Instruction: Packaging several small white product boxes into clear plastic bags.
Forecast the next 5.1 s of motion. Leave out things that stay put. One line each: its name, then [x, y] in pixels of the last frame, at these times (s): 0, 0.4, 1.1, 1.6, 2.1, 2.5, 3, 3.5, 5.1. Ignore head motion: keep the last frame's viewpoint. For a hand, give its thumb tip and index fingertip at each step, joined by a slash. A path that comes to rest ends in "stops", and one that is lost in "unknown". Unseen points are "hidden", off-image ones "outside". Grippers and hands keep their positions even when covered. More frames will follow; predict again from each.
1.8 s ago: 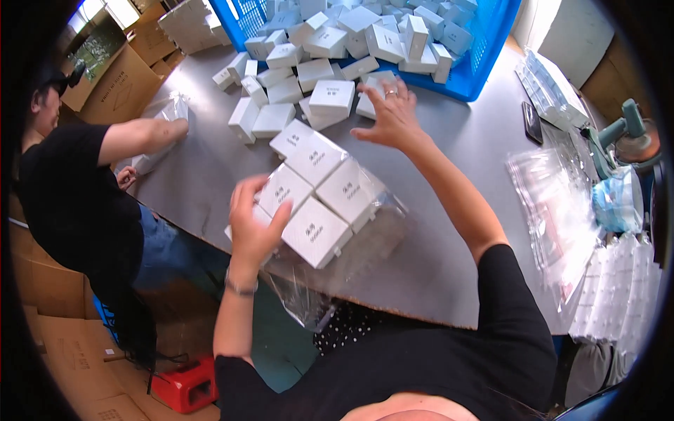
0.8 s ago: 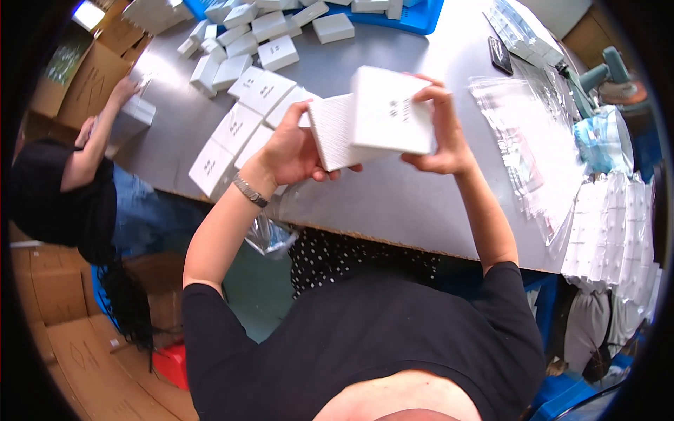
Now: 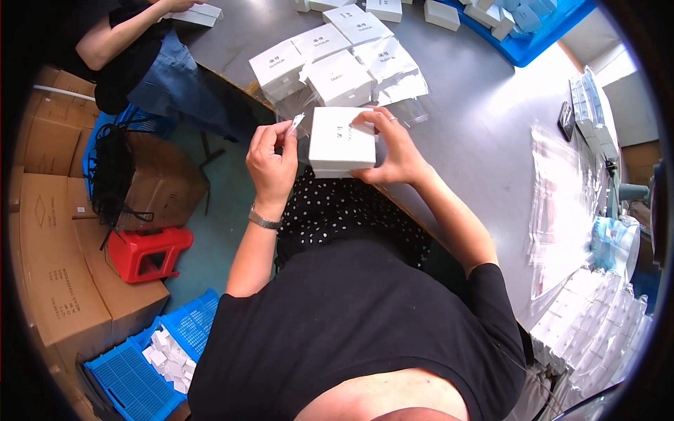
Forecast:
clear bag packed with white boxes: [339, 68] [340, 66] [339, 78] [336, 75] [342, 78] [344, 81] [340, 77] [338, 75] [350, 74]
small white product box: [343, 137] [340, 125] [332, 127] [325, 129] [298, 98] [278, 99] [295, 76] [295, 76] [274, 99]
small white product box: [337, 171] [323, 153] [311, 153] [315, 160] hidden hidden hidden hidden hidden
left hand: [292, 129]/[290, 126] [298, 143]/[302, 136] [303, 154]/[299, 160] [315, 170]/[313, 176] [294, 161]/[290, 167] [344, 98]/[351, 64] [286, 141]/[290, 141] [281, 140]/[296, 146] [233, 44]/[236, 50]
right hand: [361, 173]/[359, 122] [342, 160]/[358, 116] [327, 159]/[352, 122] [346, 166]/[362, 137] [360, 155]/[352, 148] [367, 151]/[370, 146] [315, 149]/[315, 143] [293, 155]/[292, 149] [464, 35]/[461, 43]

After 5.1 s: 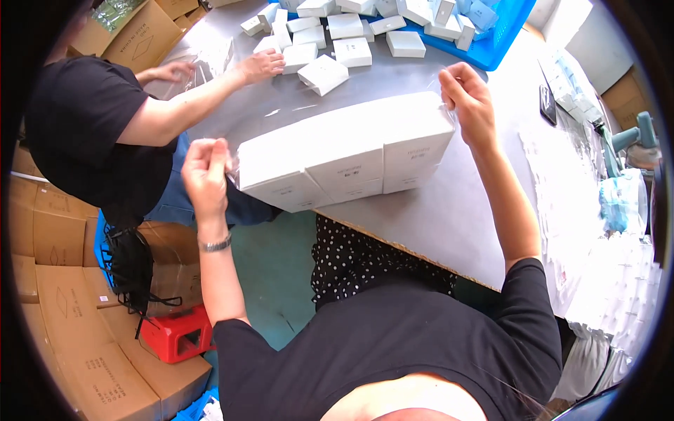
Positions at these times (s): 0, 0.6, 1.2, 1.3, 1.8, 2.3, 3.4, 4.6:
clear bag packed with white boxes: [345, 153] [362, 235] [475, 135] [532, 109] [582, 71] stops
small white product box: [279, 187] [303, 273] [441, 116] [517, 74] hidden hidden hidden hidden
clear plastic bag: hidden hidden hidden hidden hidden [557, 188] [552, 192] [559, 205]
left hand: [224, 142]/[228, 147] [271, 281]/[279, 282] [394, 85]/[403, 99] [435, 59]/[449, 66] [474, 161]/[474, 149] [480, 163]/[481, 154] [504, 193]/[507, 186] [460, 193]/[461, 194]
right hand: [439, 76]/[438, 83] [452, 256]/[453, 265] [542, 206]/[530, 179] [577, 180]/[567, 162] [599, 84]/[597, 106] [548, 181]/[554, 181] [549, 190]/[553, 195] [575, 173]/[573, 171]

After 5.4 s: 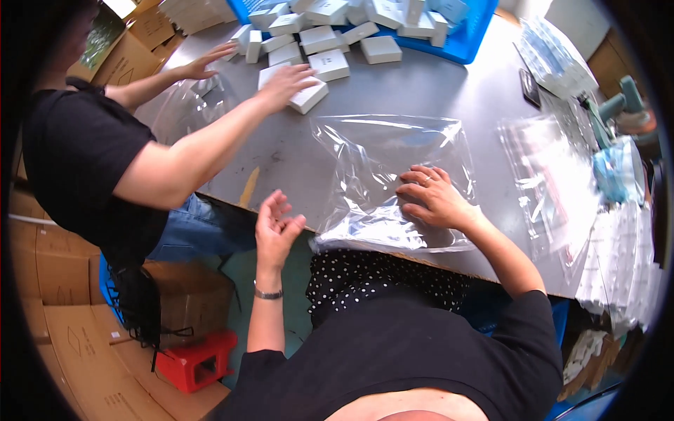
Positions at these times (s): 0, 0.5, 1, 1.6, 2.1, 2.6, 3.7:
clear plastic bag: [390, 181] [380, 177] [375, 169] [375, 169] [375, 169] [375, 169] [379, 152]
small white product box: [330, 65] [330, 65] [327, 67] [295, 100] [311, 152] [461, 157] hidden
small white product box: [381, 49] [381, 49] [381, 49] [379, 99] [392, 126] [473, 139] hidden
left hand: [302, 213]/[282, 189] [381, 162]/[384, 133] [335, 89]/[324, 56] [257, 94]/[298, 85] [274, 145]/[314, 128] [388, 189]/[383, 167] [350, 177]/[347, 177]
right hand: [407, 210]/[402, 191] [397, 128]/[388, 105] [379, 83]/[388, 64] [372, 70]/[383, 96] [396, 149]/[403, 103] [461, 165]/[485, 130] [467, 171]/[481, 152]

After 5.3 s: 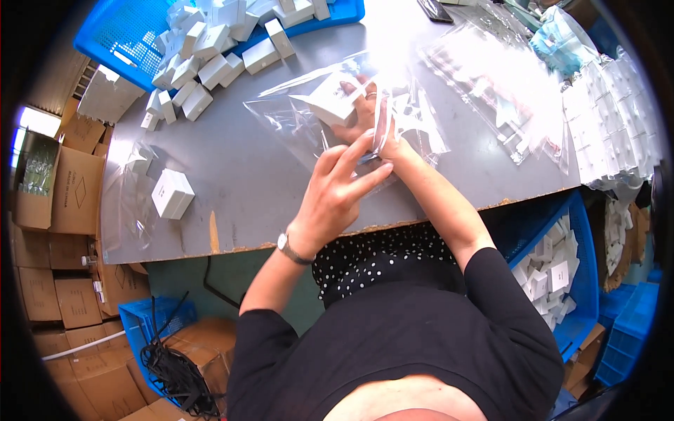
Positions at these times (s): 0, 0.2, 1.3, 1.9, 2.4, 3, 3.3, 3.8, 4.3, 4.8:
clear plastic bag: [342, 121] [355, 129] [340, 140] [362, 142] [355, 152] [355, 152] [355, 152] [355, 152] [355, 152] [349, 163]
small white product box: [329, 111] [330, 115] [345, 83] [344, 102] stops
small white product box: [334, 95] [336, 98] [344, 68] [342, 76] stops
small white product box: [279, 38] [279, 38] [279, 38] [279, 38] [276, 41] [278, 49] [384, 37] [487, 127] [493, 144] [496, 154]
small white product box: [260, 56] [260, 56] [260, 56] [260, 56] [268, 61] [262, 43] [389, 16] [478, 105] [466, 117] [475, 163]
left hand: [349, 183]/[384, 167] [334, 190]/[332, 173] [334, 220]/[340, 208] [288, 134]/[281, 117] [271, 44]/[251, 57] [275, 51]/[266, 51] [394, 67]/[353, 8] [475, 143]/[464, 95] [485, 140]/[448, 114] [385, 181]/[376, 149]
right hand: [335, 129]/[342, 91] [340, 132]/[344, 90] [350, 123]/[344, 107] [427, 205]/[399, 185] [341, 44]/[338, 49] [293, 57]/[284, 25] [403, 66]/[404, 4] [473, 158]/[496, 111] [463, 158]/[505, 132] [482, 181]/[506, 154]

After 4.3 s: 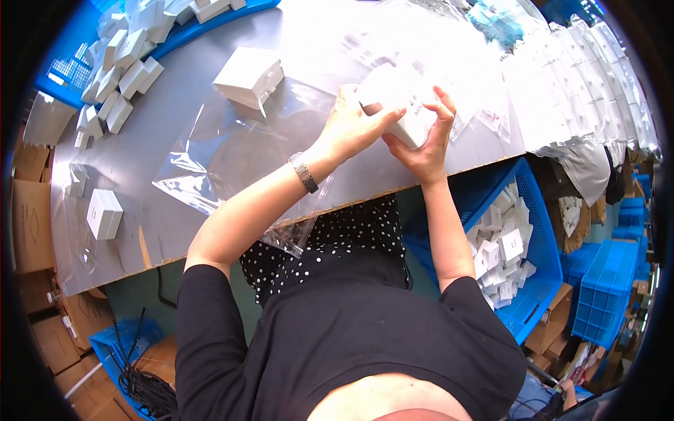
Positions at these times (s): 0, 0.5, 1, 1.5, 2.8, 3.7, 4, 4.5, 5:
clear plastic bag: [253, 153] [255, 155] [220, 149] [228, 135] [231, 147] stops
small white product box: [411, 114] [417, 125] [274, 126] [211, 112] [196, 100] stops
small white product box: [381, 89] [395, 137] [284, 155] [233, 134] hidden hidden hidden hidden hidden
small white product box: [133, 79] [133, 79] [133, 79] [133, 79] [138, 79] [168, 98] [134, 143] [117, 192] [175, 145]
small white product box: [151, 74] [151, 74] [151, 74] [151, 74] [151, 74] [175, 87] [161, 113] [158, 115] [171, 94]
left hand: [403, 111]/[362, 89] [293, 169]/[279, 137] [249, 145]/[250, 132] [266, 199]/[231, 166] [163, 80]/[137, 66] [172, 117]/[161, 82] [129, 145]/[135, 128] [104, 212]/[113, 172] [146, 174]/[164, 131]
right hand: [380, 134]/[426, 100] [406, 156]/[431, 125] [288, 163]/[289, 113] [252, 142]/[249, 111] [311, 164]/[296, 143] [244, 135]/[233, 129] [180, 111]/[184, 89] [172, 123]/[164, 92] [204, 140]/[188, 79]

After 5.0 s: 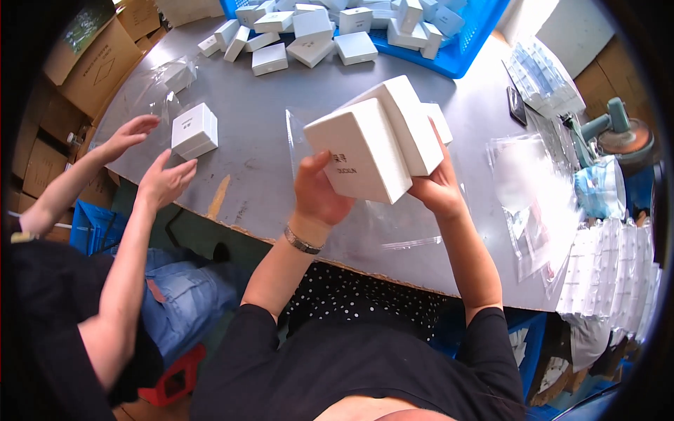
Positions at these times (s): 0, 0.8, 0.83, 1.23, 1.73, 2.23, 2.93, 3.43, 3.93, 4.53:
clear plastic bag: [374, 195] [374, 195] [374, 195] [374, 195] [374, 195] [366, 174] [367, 175] [377, 171] [383, 175] [385, 177]
small white product box: [356, 153] [467, 287] [466, 282] [480, 264] [461, 267] [379, 199] [349, 164] [358, 165] [364, 174] [353, 170]
small white product box: [405, 121] [469, 262] [468, 259] [457, 248] [434, 277] [358, 222] [333, 191] [339, 190] [346, 197] [344, 199]
left hand: [314, 153]/[351, 130] [443, 290]/[453, 233] [444, 291]/[454, 235] [473, 275]/[442, 226] [331, 226]/[337, 201] [329, 204]/[330, 200] [317, 213]/[316, 209] [330, 225]/[322, 226] [359, 244]/[345, 249] [348, 235]/[336, 247]
right hand: [400, 181]/[407, 112] [459, 295]/[485, 250] [459, 294]/[483, 248] [446, 275]/[485, 270] [449, 297]/[473, 258] [367, 234]/[387, 188] [345, 203]/[374, 156] [349, 199]/[387, 159] [353, 205]/[393, 169] [367, 215]/[391, 187]

